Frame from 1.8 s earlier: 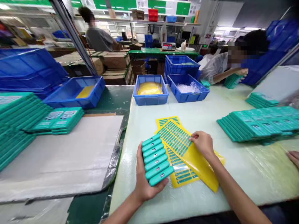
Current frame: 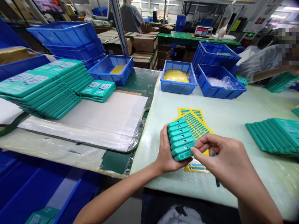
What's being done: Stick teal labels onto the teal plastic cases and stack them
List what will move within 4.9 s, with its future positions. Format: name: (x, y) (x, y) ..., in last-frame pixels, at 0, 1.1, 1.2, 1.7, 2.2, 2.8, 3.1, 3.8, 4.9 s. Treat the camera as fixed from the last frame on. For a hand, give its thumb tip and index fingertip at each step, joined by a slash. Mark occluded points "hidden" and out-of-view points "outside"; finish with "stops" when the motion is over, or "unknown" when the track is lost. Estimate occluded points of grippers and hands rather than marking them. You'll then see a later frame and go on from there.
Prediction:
teal label strip: (217, 179) (222, 150) (212, 137) (187, 147) (181, 148) (183, 146) hidden hidden hidden
left hand: (193, 161)/(167, 124) (193, 159)/(167, 124) (193, 160)/(167, 124) (193, 160)/(167, 124) (194, 161)/(167, 124) (192, 159)/(167, 123) (191, 158)/(167, 123) (189, 156)/(166, 121) (189, 156)/(167, 121)
right hand: (194, 148)/(194, 153) (202, 135)/(206, 135) (215, 133)/(214, 128) (192, 142)/(193, 142) (187, 144)/(184, 146) (184, 147)/(184, 134) (189, 142)/(182, 131) (205, 130)/(204, 131) (209, 134)/(201, 130)

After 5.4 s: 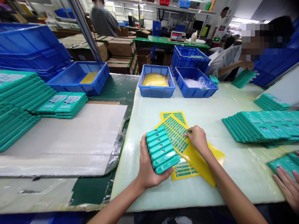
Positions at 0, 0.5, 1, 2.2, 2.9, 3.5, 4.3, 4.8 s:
teal label strip: hidden (190, 134) (162, 156) (160, 156) hidden hidden hidden hidden
teal label strip: hidden (197, 140) (191, 186) (187, 181) (187, 137) (155, 150) hidden hidden
left hand: (173, 169)/(146, 135) (175, 171)/(146, 135) (177, 172)/(146, 136) (178, 174)/(146, 137) (178, 173)/(147, 136) (178, 173)/(146, 136) (176, 172)/(147, 136) (174, 169)/(146, 135)
right hand: (186, 134)/(186, 133) (193, 133)/(197, 134) (165, 150)/(173, 153) (165, 150)/(170, 154) (181, 148)/(185, 148) (160, 147)/(159, 147) (166, 136)/(167, 137) (184, 143)/(185, 143)

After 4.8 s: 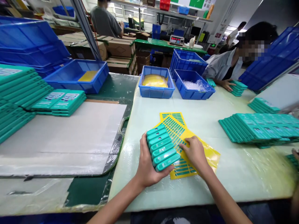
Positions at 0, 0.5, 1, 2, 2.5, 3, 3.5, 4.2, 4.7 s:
teal label strip: hidden hidden (184, 151) (156, 141) (158, 141) hidden hidden hidden hidden
teal label strip: hidden hidden (186, 157) (173, 154) (177, 162) (161, 132) (155, 135) (156, 136) (160, 134)
left hand: (173, 166)/(147, 133) (173, 166)/(146, 133) (174, 169)/(146, 135) (177, 171)/(147, 134) stops
right hand: (182, 143)/(183, 142) (182, 144)/(183, 145) (187, 149)/(191, 150) (158, 136)/(165, 142) (163, 135)/(168, 145) (160, 127)/(164, 117) (157, 130)/(158, 120) (161, 131)/(160, 123) (161, 127)/(167, 113)

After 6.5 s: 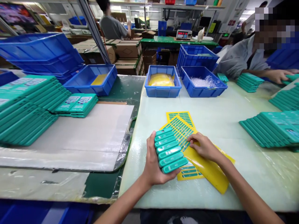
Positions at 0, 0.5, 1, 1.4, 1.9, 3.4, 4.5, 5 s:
teal label strip: hidden hidden (192, 140) (159, 133) (158, 134) hidden hidden hidden
right hand: (192, 144)/(189, 143) (192, 145)/(189, 144) (191, 135)/(190, 131) (162, 129)/(164, 125) (162, 130)/(162, 127) (156, 128)/(162, 134) (157, 137)/(152, 131) (156, 138)/(151, 134)

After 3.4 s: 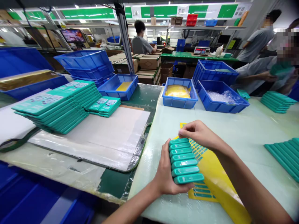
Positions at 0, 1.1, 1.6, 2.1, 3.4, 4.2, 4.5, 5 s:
stack of teal plastic cases: (184, 161) (186, 164) stops
left hand: (196, 191)/(169, 141) (200, 192)/(174, 142) (201, 192)/(173, 141) (203, 195)/(172, 142) stops
right hand: (174, 135)/(179, 142) (174, 144)/(169, 137) (173, 145)/(168, 141) (173, 144)/(168, 140) (171, 146)/(165, 140) (171, 147)/(166, 140) (172, 146)/(166, 140) (173, 145)/(166, 140)

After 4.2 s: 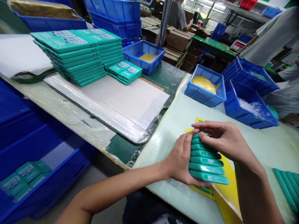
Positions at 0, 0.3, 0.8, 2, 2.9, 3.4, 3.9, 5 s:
stack of teal plastic cases: (206, 160) (206, 159) (205, 159) (206, 159) (205, 156) (204, 154) (202, 153) (206, 153)
left hand: (213, 194)/(197, 133) (213, 194)/(198, 132) (212, 192)/(198, 132) (214, 191)/(198, 132) (210, 187)/(196, 131) (208, 184)/(194, 130) (206, 180)/(193, 129) (204, 177)/(192, 129)
right hand: (197, 136)/(191, 127) (198, 135)/(191, 127) (199, 135)/(191, 127) (198, 135)/(190, 128) (214, 130)/(213, 130) (216, 133)/(216, 136) (219, 134)/(218, 139) (214, 153)/(215, 159)

